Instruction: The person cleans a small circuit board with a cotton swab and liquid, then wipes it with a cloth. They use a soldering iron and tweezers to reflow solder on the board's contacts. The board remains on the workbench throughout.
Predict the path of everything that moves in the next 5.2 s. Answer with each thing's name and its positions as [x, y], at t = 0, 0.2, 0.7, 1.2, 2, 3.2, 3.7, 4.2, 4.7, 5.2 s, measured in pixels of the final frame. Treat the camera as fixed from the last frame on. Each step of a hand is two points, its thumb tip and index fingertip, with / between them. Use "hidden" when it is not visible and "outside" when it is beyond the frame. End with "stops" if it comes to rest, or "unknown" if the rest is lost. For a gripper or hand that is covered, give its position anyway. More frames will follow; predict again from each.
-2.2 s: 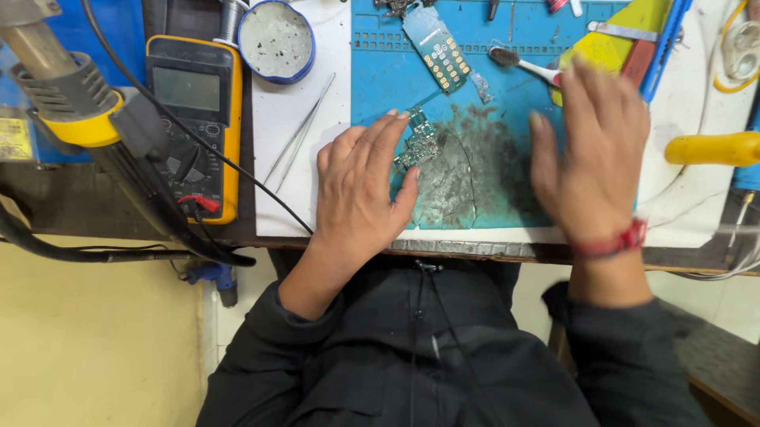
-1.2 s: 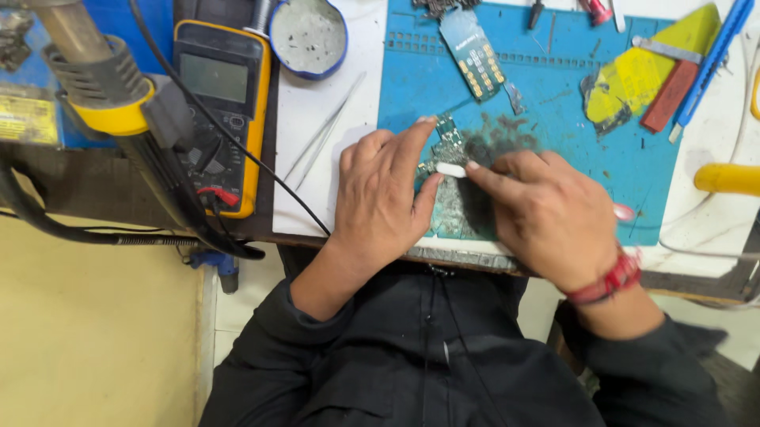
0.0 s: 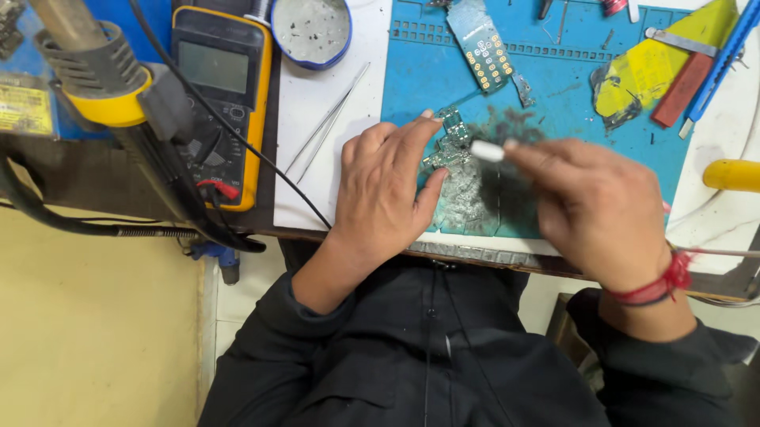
white and red toothbrush: [570, 178] [554, 166] [535, 147] [537, 144] [553, 148] [549, 137] [536, 150] [533, 160] [531, 170] [533, 173]
left hand: [440, 174]/[432, 121] [440, 176]/[431, 121] [441, 175]/[433, 122] [440, 176]/[433, 126] [439, 175]/[431, 123] [441, 175]/[432, 130] stops
right hand: [537, 183]/[502, 154] [509, 165]/[504, 142] [479, 159]/[474, 151] [476, 162]/[472, 152] [486, 154]/[485, 146] [466, 153]/[484, 147] [459, 160]/[484, 153] [458, 159]/[483, 157] stops

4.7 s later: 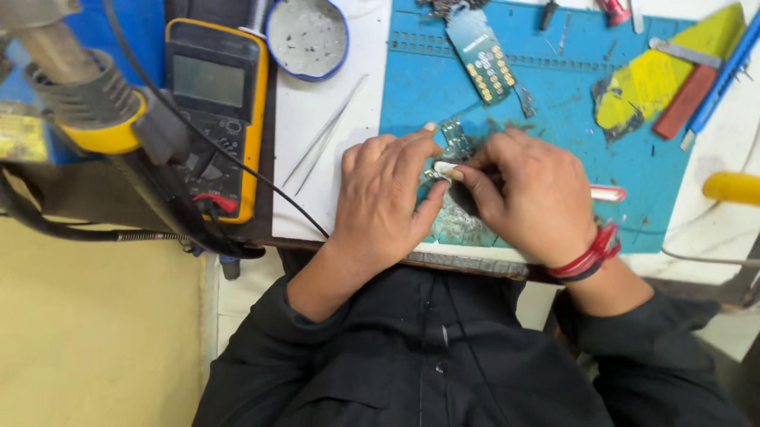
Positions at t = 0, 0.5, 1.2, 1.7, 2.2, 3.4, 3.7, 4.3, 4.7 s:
white and red toothbrush: [530, 181] [532, 185] [628, 351] [676, 343] [721, 334] [531, 194] [531, 194] [536, 189] [537, 192]
yellow squeeze bottle: [736, 187] [736, 187] [736, 187] [745, 181] [706, 361] [350, 175] [348, 178] [361, 92] [357, 7]
left hand: [442, 187]/[433, 145] [443, 185]/[434, 143] [437, 184]/[430, 130] [435, 180]/[428, 126] [474, 232]/[466, 179] [328, 189]/[352, 159] [326, 190]/[350, 160] [365, 123]/[339, 75] [376, 26]/outside
right hand: [452, 168]/[476, 169] [455, 167]/[481, 169] [593, 349]/[634, 309] outside [703, 355]/[752, 334] [505, 169]/[504, 155] [504, 169]/[503, 155] [508, 167]/[505, 150] [508, 174]/[507, 149]

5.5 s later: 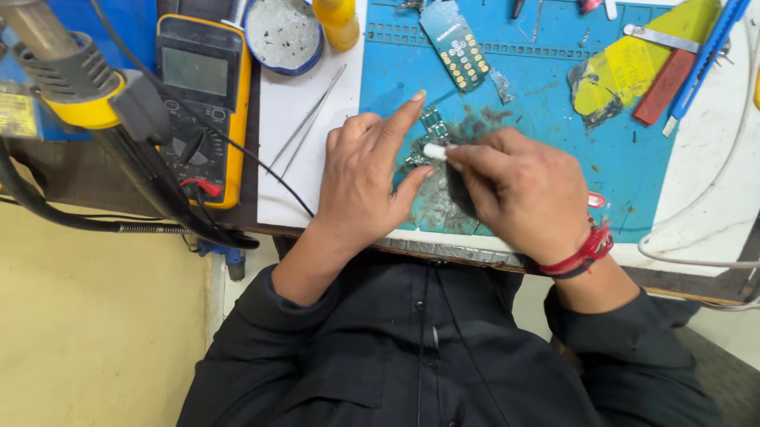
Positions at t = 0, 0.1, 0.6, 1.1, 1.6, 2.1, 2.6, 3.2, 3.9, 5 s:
white and red toothbrush: [514, 176] [506, 178] [512, 168] [556, 137] [522, 137] [521, 134] [532, 132] [514, 137] [525, 144] [499, 153]
left hand: [428, 173]/[416, 91] [431, 175]/[417, 93] [432, 176]/[420, 98] [433, 175]/[420, 98] [436, 177]/[422, 102] [434, 177]/[424, 103] [437, 175]/[427, 100] [436, 176]/[426, 103] [434, 176]/[424, 104] [433, 177]/[423, 109]
right hand: [459, 167]/[449, 154] [456, 172]/[447, 161] [463, 169]/[450, 159] [497, 134]/[494, 125] [482, 156]/[462, 150] [475, 156]/[450, 149] [474, 155]/[449, 149] [465, 151]/[451, 145] [471, 163]/[466, 154] [467, 164]/[445, 155]

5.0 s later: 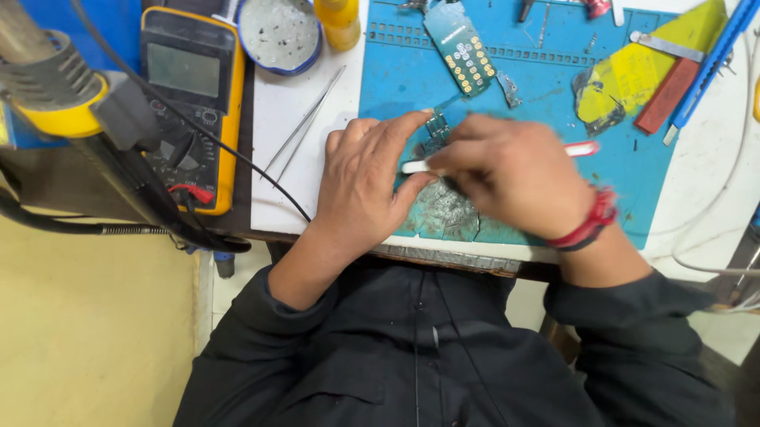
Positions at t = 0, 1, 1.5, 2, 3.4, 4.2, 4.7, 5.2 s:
white and red toothbrush: [500, 158] [520, 148] [523, 144] [529, 143] [526, 154] [519, 155] [529, 155] [517, 152]
right hand: [467, 168]/[446, 159] [471, 162]/[456, 154] [465, 165]/[455, 157] [464, 167]/[454, 158] [435, 160]/[471, 155] [434, 163]/[475, 157] [437, 165]/[476, 157] [435, 157]/[476, 152]

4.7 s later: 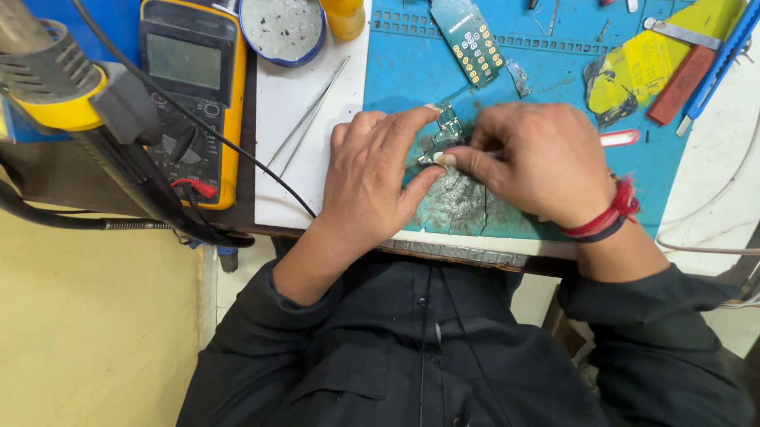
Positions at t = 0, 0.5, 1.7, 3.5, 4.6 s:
white and red toothbrush: [537, 147] [524, 145] [530, 141] [685, 66] [685, 66]
left hand: [441, 172]/[433, 110] [441, 173]/[433, 110] [441, 171]/[432, 107] [450, 166]/[445, 108] [449, 201]/[409, 138]
right hand: [442, 158]/[482, 150] [440, 150]/[482, 145] [437, 122]/[476, 129] [576, 37]/outside [500, 144]/[491, 122]

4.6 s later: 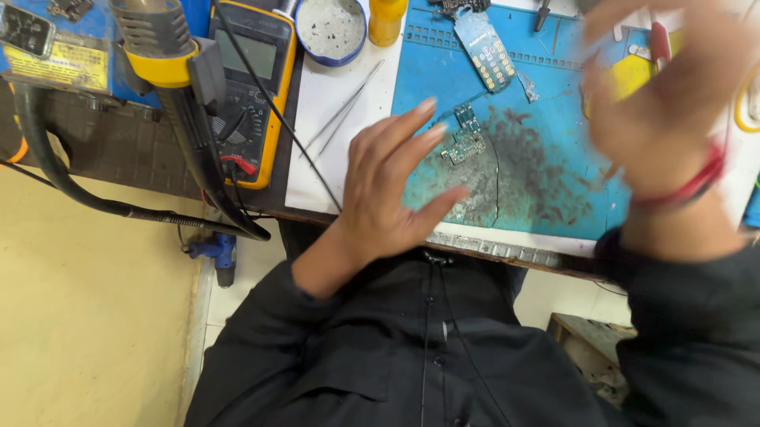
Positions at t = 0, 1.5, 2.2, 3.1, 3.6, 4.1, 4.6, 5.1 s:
metal tweezers: [343, 110] [584, 205] [533, 197] [539, 225] [499, 274] [496, 278] [481, 256] [484, 253]
small grey cloth: hidden [395, 189] [402, 194] [436, 191] [422, 201] [418, 203] [403, 219] [405, 220]
left hand: [465, 191]/[435, 128] [357, 152]/[388, 139] [363, 153]/[396, 142] [450, 229]/[452, 214] [438, 251]/[439, 247] [426, 250]/[427, 244] [422, 235]/[428, 225] [428, 231]/[437, 224]
right hand: [514, 135]/[507, 114] [553, 198]/[560, 197] [526, 203]/[516, 181] [519, 232]/[510, 220] [488, 236]/[457, 259] [487, 251]/[464, 297] [464, 262]/[466, 248] [467, 253]/[458, 248]

